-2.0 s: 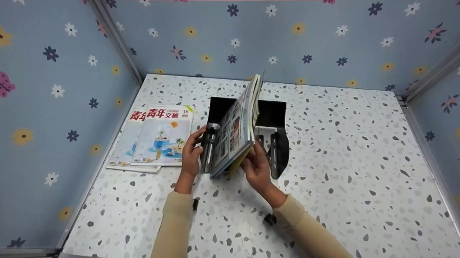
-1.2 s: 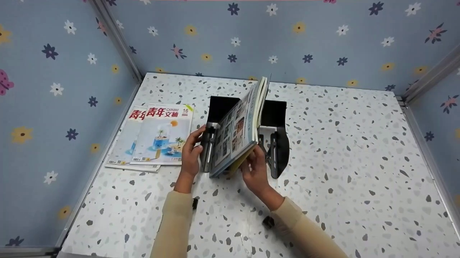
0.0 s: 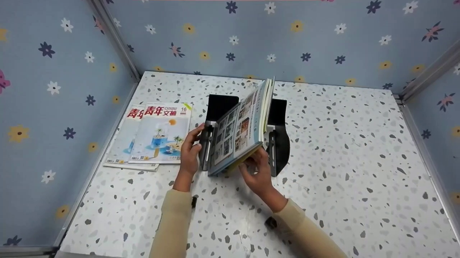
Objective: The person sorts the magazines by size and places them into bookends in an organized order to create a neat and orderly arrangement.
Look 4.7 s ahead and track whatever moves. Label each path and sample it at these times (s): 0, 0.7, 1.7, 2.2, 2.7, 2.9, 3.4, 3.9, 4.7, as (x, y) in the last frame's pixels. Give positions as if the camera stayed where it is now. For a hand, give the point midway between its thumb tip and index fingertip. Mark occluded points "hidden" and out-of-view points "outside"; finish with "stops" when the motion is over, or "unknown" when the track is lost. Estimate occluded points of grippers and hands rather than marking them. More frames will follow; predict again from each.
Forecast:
yellow magazine: (263, 125) (265, 126) (274, 122) (278, 125) stops
left hand: (197, 132) (197, 132) (197, 132) (197, 131) (196, 132) (196, 132) (196, 132) (194, 132) (165, 137)
right hand: (243, 151) (244, 147) (251, 146) (258, 151) (262, 162) (267, 168) (287, 148) stops

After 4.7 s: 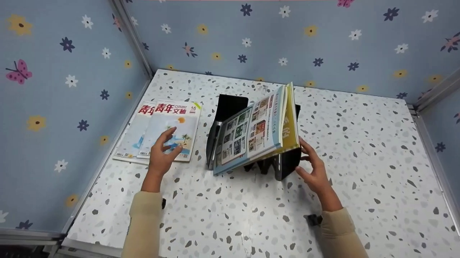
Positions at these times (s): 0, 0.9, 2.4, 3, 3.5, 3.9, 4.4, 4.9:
left hand: (174, 134) (155, 148) (148, 149) (147, 148) (145, 147) (146, 145) (143, 137) (145, 136)

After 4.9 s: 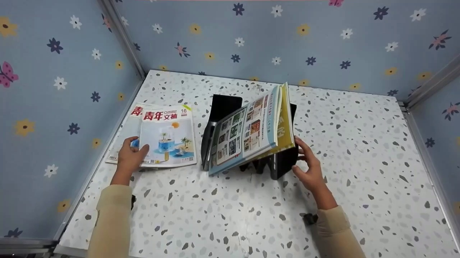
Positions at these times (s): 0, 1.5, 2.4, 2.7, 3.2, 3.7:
white magazine with red title: (167, 136) (160, 131) (199, 83) (240, 86) (275, 97) (297, 107)
left hand: (138, 138) (135, 126) (178, 117) (211, 129) (241, 149) (266, 155)

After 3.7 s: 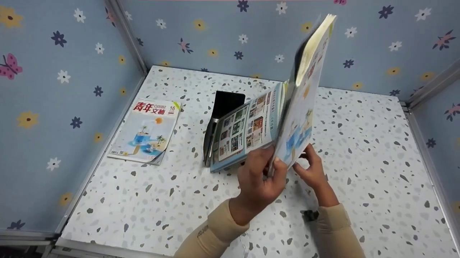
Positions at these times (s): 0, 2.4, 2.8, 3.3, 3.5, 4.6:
white magazine with red title: (302, 104) (312, 145) (307, 144) (296, 141) (296, 139) (285, 124)
left hand: (270, 151) (272, 184) (269, 174) (268, 170) (272, 168) (257, 154)

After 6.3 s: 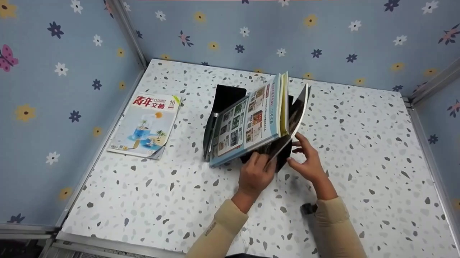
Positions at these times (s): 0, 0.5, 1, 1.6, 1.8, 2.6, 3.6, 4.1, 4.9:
white magazine with red title: (294, 125) (301, 131) (299, 129) (299, 121) (300, 117) (298, 114) (307, 124) stops
left hand: (265, 156) (267, 157) (273, 162) (278, 154) (279, 153) (279, 150) (247, 160) (196, 154) (148, 142)
right hand: (286, 142) (286, 143) (284, 143) (284, 142) (283, 142) (282, 143) (285, 143) (288, 149) (289, 153)

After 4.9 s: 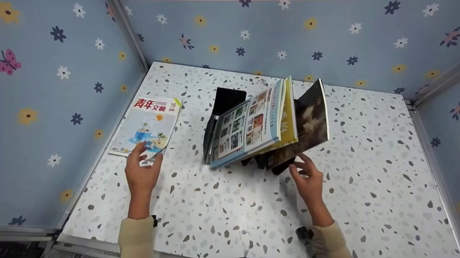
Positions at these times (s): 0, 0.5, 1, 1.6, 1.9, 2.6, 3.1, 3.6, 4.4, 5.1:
white magazine with red title: (146, 128) (146, 128) (146, 128) (147, 127) (149, 127) (153, 127) (153, 127) (158, 128) (162, 131) (165, 134)
left hand: (149, 145) (141, 140) (142, 144) (149, 149) (152, 149) (139, 145) (139, 147) (131, 142) (133, 138) (135, 132)

